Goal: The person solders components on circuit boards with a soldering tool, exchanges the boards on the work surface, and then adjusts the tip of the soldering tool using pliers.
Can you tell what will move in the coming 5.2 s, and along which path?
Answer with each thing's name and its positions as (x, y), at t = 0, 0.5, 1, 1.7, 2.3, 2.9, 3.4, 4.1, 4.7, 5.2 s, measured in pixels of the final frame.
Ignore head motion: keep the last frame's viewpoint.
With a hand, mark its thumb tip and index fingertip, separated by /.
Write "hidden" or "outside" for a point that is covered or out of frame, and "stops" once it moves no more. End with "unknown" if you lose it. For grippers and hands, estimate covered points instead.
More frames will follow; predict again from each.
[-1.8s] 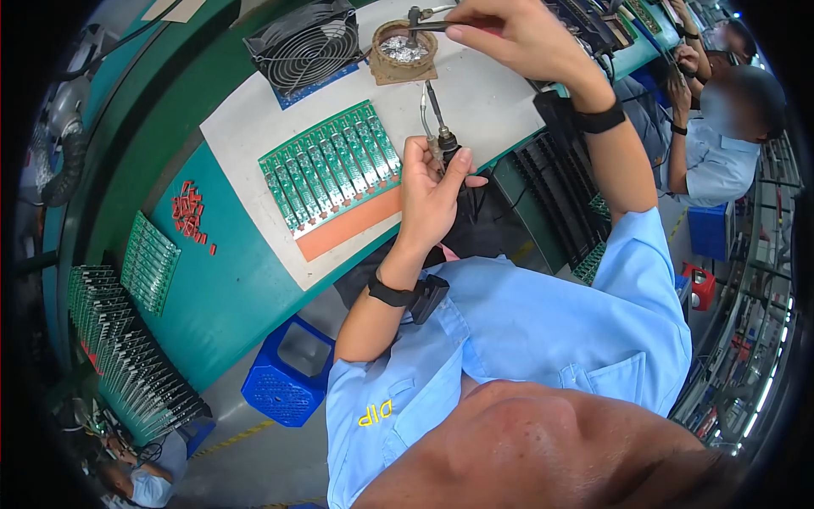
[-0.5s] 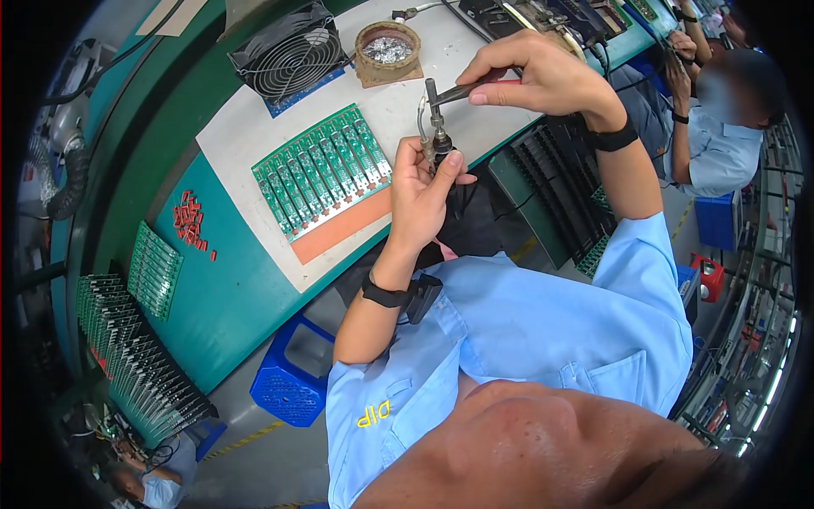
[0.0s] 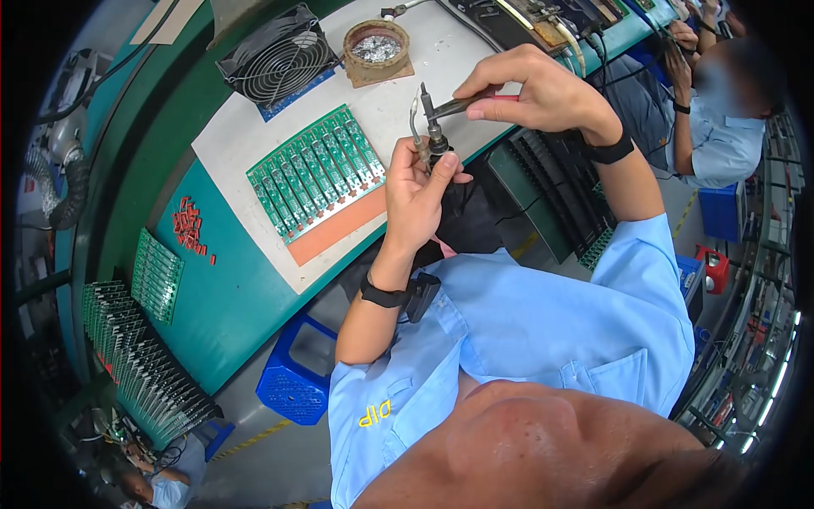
black soldering iron with solder feed tube: (438, 144) (445, 147) (441, 149) (457, 156) (454, 158) (451, 157) (451, 157) (439, 161) (446, 170) (443, 163)
red-handled needle-nose pliers: (471, 102) (478, 113) (486, 133) (484, 95) (485, 104) (484, 102) (479, 104) stops
metal soldering tip sleeve: (430, 112) (441, 115) (436, 117) (452, 128) (447, 129) (448, 130) (449, 129) (434, 127) (445, 135) (445, 129)
left hand: (450, 151)/(440, 144) (451, 159)/(452, 149) (450, 158)/(439, 153) (466, 166)/(459, 156) (465, 173)/(456, 158) (461, 171)/(451, 157) (462, 173)/(452, 160) (446, 175)/(449, 166) (446, 181)/(460, 175) (454, 177)/(448, 173)
right hand: (477, 111)/(465, 93) (484, 126)/(469, 108) (485, 146)/(474, 118) (462, 159)/(460, 115) (462, 171)/(458, 115) (459, 163)/(460, 113) (458, 161)/(457, 115) (486, 121)/(471, 113) stops

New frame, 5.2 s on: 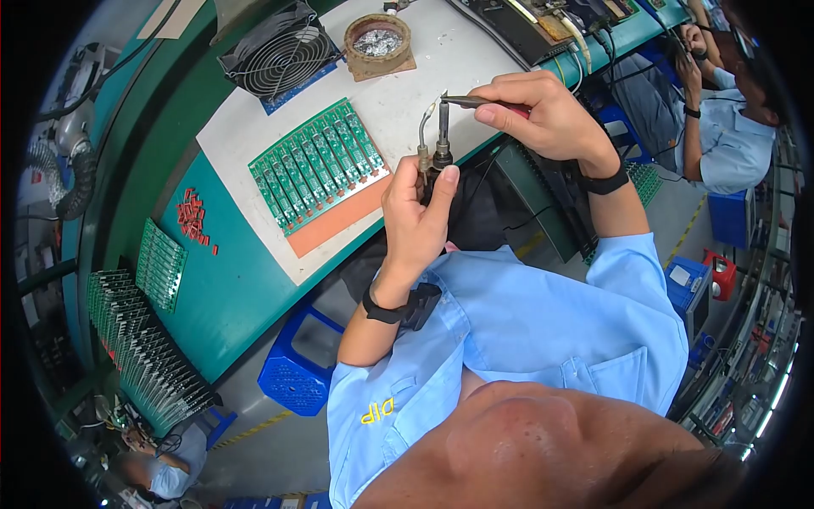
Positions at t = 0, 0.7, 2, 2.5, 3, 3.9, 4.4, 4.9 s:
black soldering iron with solder feed tube: (441, 158) (439, 155) (421, 147) (410, 147) (397, 147) (399, 145) (408, 127) (417, 129)
red-handled needle-nose pliers: (481, 103) (480, 103) (478, 99) (466, 91) (460, 93) (457, 96) stops
metal soldering tip sleeve: (444, 123) (441, 123) (405, 115) (393, 115) (380, 121) (371, 116) (384, 97) (393, 98)
left hand: (453, 172)/(447, 168) (452, 164)/(432, 161) (433, 158)/(435, 154) (423, 157)/(433, 154) (407, 152)/(422, 148) (411, 150)/(414, 144) (426, 143)/(420, 118) unknown
right hand: (482, 117)/(471, 103) (482, 118)/(482, 99) (480, 113)/(479, 102) (462, 112)/(456, 106) (464, 111)/(458, 92) (460, 109)/(451, 90) (586, 81)/(600, 69) (578, 55)/(582, 52)

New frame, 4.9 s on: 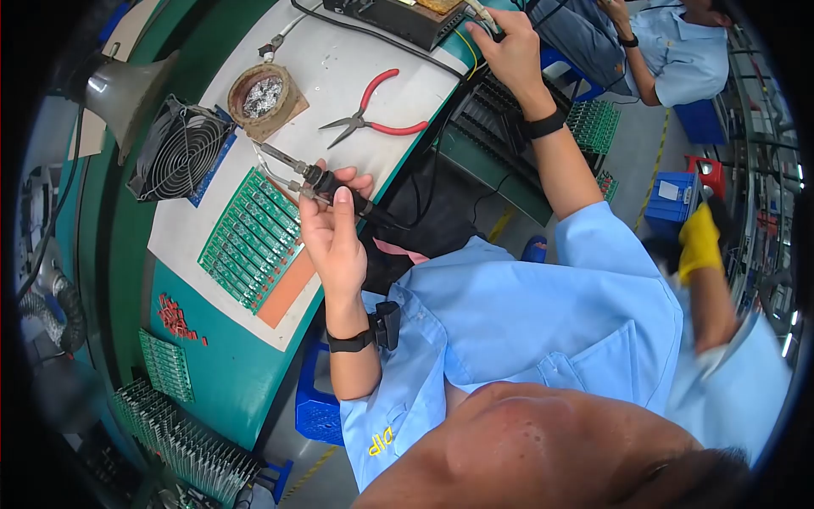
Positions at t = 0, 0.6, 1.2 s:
right hand: (475, 19)/(479, 14) (476, 17)/(477, 15) (507, 67)/(524, 48)

